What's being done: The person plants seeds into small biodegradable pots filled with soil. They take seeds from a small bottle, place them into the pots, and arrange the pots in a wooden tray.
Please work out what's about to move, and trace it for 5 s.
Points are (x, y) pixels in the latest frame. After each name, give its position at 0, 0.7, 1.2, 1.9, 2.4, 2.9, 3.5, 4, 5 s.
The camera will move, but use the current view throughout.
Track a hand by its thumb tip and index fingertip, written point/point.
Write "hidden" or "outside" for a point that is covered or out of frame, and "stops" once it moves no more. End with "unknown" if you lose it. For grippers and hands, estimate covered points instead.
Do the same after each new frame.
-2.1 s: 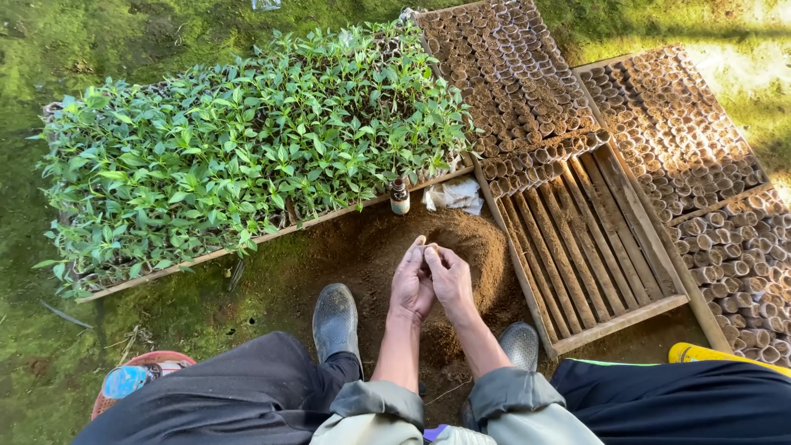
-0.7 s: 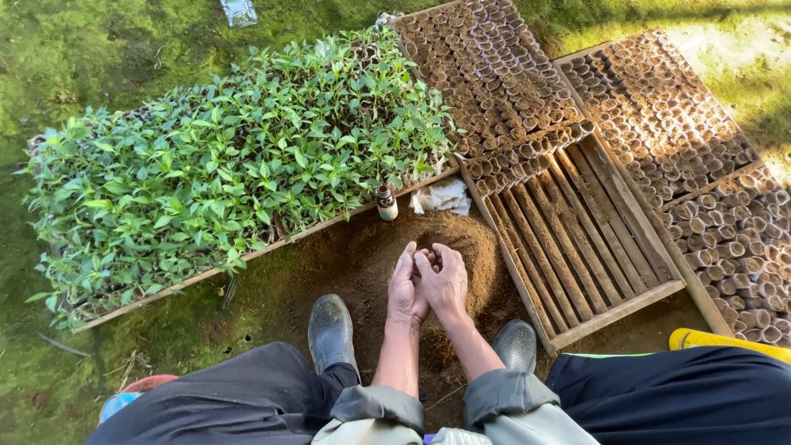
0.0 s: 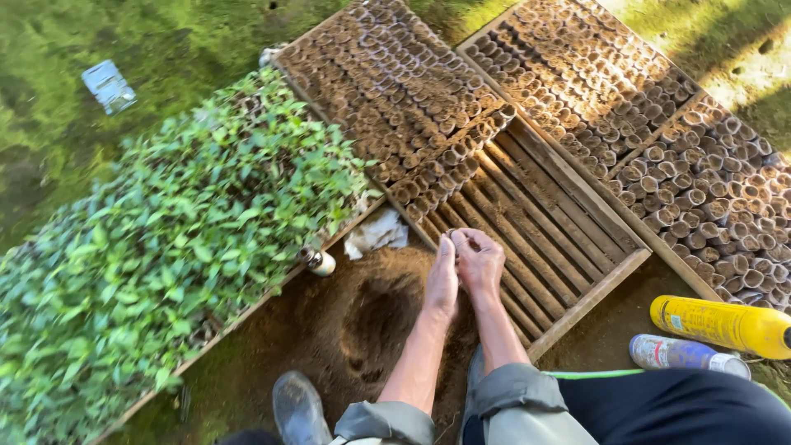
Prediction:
small soil-filled pot: (462, 242) (494, 160) (477, 161) (482, 158) stops
small translucent sleeve pot: hidden hidden hidden hidden (391, 229) (386, 233) (379, 274) (378, 310) (386, 328)
left hand: (446, 237)/(446, 235) (495, 148)/(482, 154) (489, 151)/(477, 156) (421, 240)/(421, 235) (364, 253)/(366, 251) (356, 256)/(361, 255) (368, 273)/(356, 267) (375, 311)/(363, 304) (381, 339)/(374, 323)
right hand: (456, 231)/(457, 229) (481, 148)/(482, 146) (481, 149)/(486, 148) (441, 216)/(441, 215) (389, 230)/(387, 222) (391, 226)/(390, 222) (385, 268)/(381, 279) (380, 322)/(379, 321) (380, 332)/(383, 336)

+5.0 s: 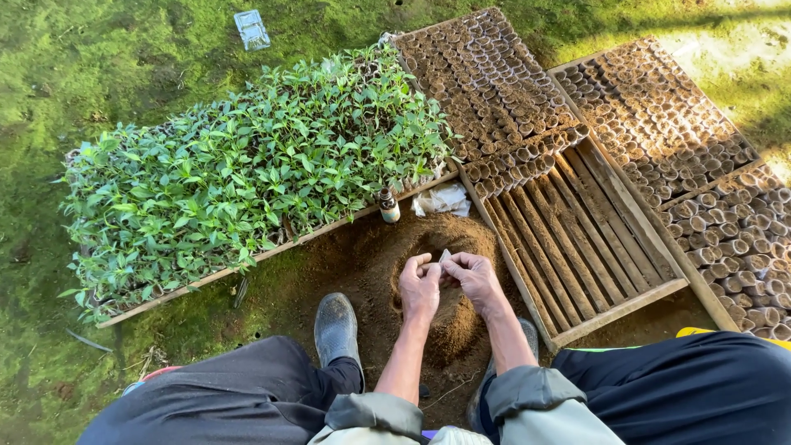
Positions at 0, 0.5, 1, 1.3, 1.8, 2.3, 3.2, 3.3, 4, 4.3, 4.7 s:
small translucent sleeve pot: (442, 261) (432, 267) (413, 266) (404, 262) (410, 262) (418, 261) (420, 266) (422, 265) (418, 276) (417, 279) (423, 278)
left hand: (436, 268)/(431, 256) (429, 266)/(428, 270) (407, 268)/(410, 269) (397, 267)/(400, 266) (403, 268)/(405, 268) (419, 271)/(421, 273) (421, 273)/(423, 273) (419, 270)/(419, 271) (409, 269)/(411, 262) (409, 268)/(411, 263) (416, 275)/(413, 269)
right hand: (439, 260)/(439, 267) (440, 266)/(439, 273) (431, 279)/(433, 274) (407, 312)/(411, 282) (429, 275)/(428, 269) (430, 263)/(424, 259) (424, 270)/(427, 271) (423, 271)/(426, 271) (419, 278)/(421, 279) (415, 272)/(421, 280) (425, 275)/(429, 281)

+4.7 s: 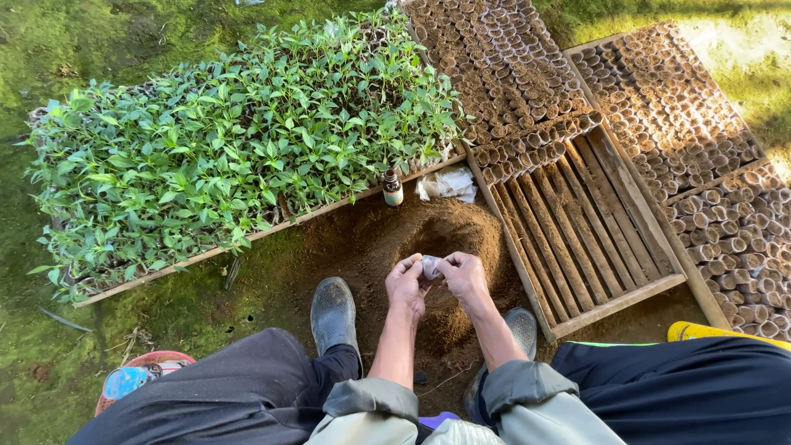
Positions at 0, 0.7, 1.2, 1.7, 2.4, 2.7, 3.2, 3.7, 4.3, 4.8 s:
right hand: (434, 263)/(438, 270) (424, 269)/(436, 270) (434, 262)/(437, 267) (437, 261)/(431, 258) (436, 260)/(429, 256) (437, 261)/(428, 255) (439, 263)/(429, 255) (437, 276)/(425, 268) (430, 276)/(424, 269) (427, 263)/(428, 261)

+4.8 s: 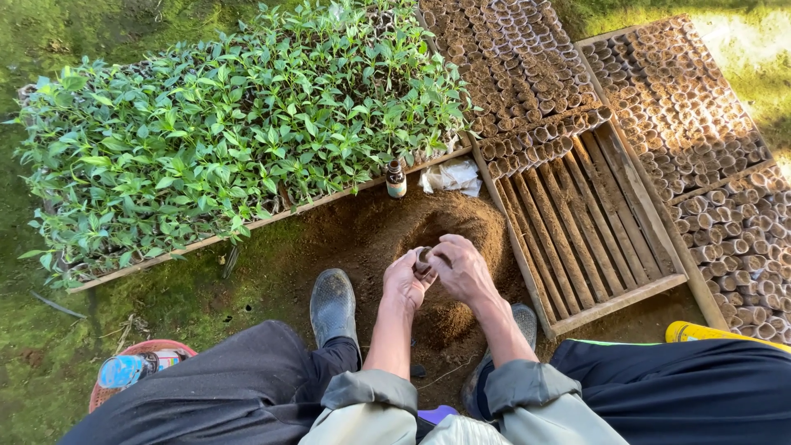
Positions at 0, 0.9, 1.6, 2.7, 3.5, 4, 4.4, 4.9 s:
left hand: (412, 251)/(422, 250) (397, 243)/(410, 240) (402, 242)/(411, 241) (406, 242)/(416, 240) (419, 252)/(425, 249) stops
right hand: (431, 258)/(432, 256) (432, 284)/(427, 279) (426, 261)/(435, 263) (438, 246)/(431, 242) (433, 264)/(427, 263) (443, 245)/(438, 239) (440, 249)/(433, 240) (442, 256)/(431, 249)

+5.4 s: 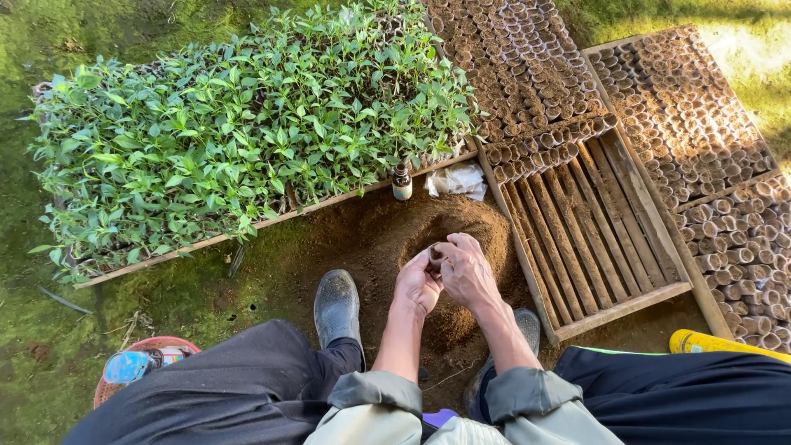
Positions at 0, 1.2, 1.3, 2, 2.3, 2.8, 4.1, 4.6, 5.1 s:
small translucent sleeve pot: (435, 258) (420, 249) (421, 249) (430, 256) (433, 256) (432, 256) (421, 249) (420, 244) (427, 247)
left hand: (432, 249)/(434, 248) (412, 245)/(423, 243) (414, 244)/(423, 241) (416, 248)/(425, 239) (419, 248)/(426, 240) (419, 247)/(427, 240) (408, 245)/(423, 244) (407, 242)/(418, 235) (417, 244)/(423, 235)
right hand: (446, 264)/(437, 251) (430, 293)/(430, 287) (440, 274)/(440, 277) (449, 253)/(448, 254) (448, 251)/(442, 244) (448, 255)/(439, 247) (423, 302)/(429, 288) (443, 267)/(446, 259) (439, 244)/(433, 235)

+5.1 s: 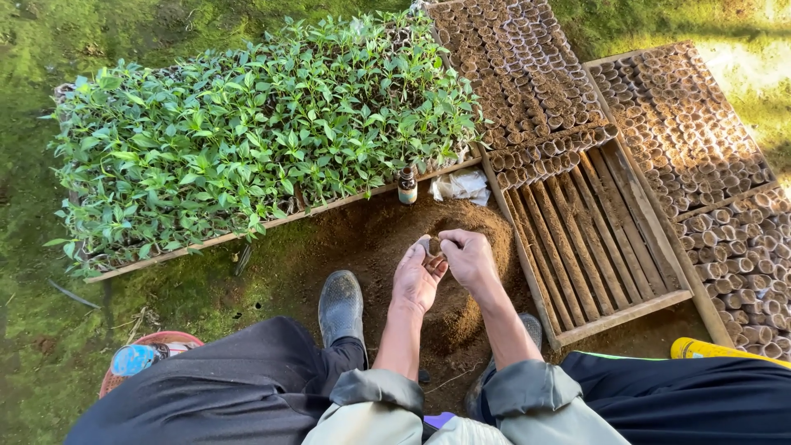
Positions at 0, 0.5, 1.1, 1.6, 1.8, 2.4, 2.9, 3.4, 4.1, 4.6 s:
left hand: (420, 245)/(426, 237) (421, 243)/(428, 236) (422, 240)/(433, 235) (406, 245)/(421, 242) (406, 244)/(423, 240) (403, 241)/(426, 240) (405, 241)/(429, 241) (411, 240)/(434, 239) (416, 241)/(435, 238) (418, 239)/(434, 235)
right hand: (443, 243)/(436, 235) (441, 240)/(442, 234) (431, 242)/(440, 237) (424, 300)/(428, 287) (427, 306)/(426, 293) (443, 252)/(439, 242) (435, 245)/(438, 240) (425, 247)/(428, 243) (436, 239)/(435, 239) (434, 247)/(433, 245)

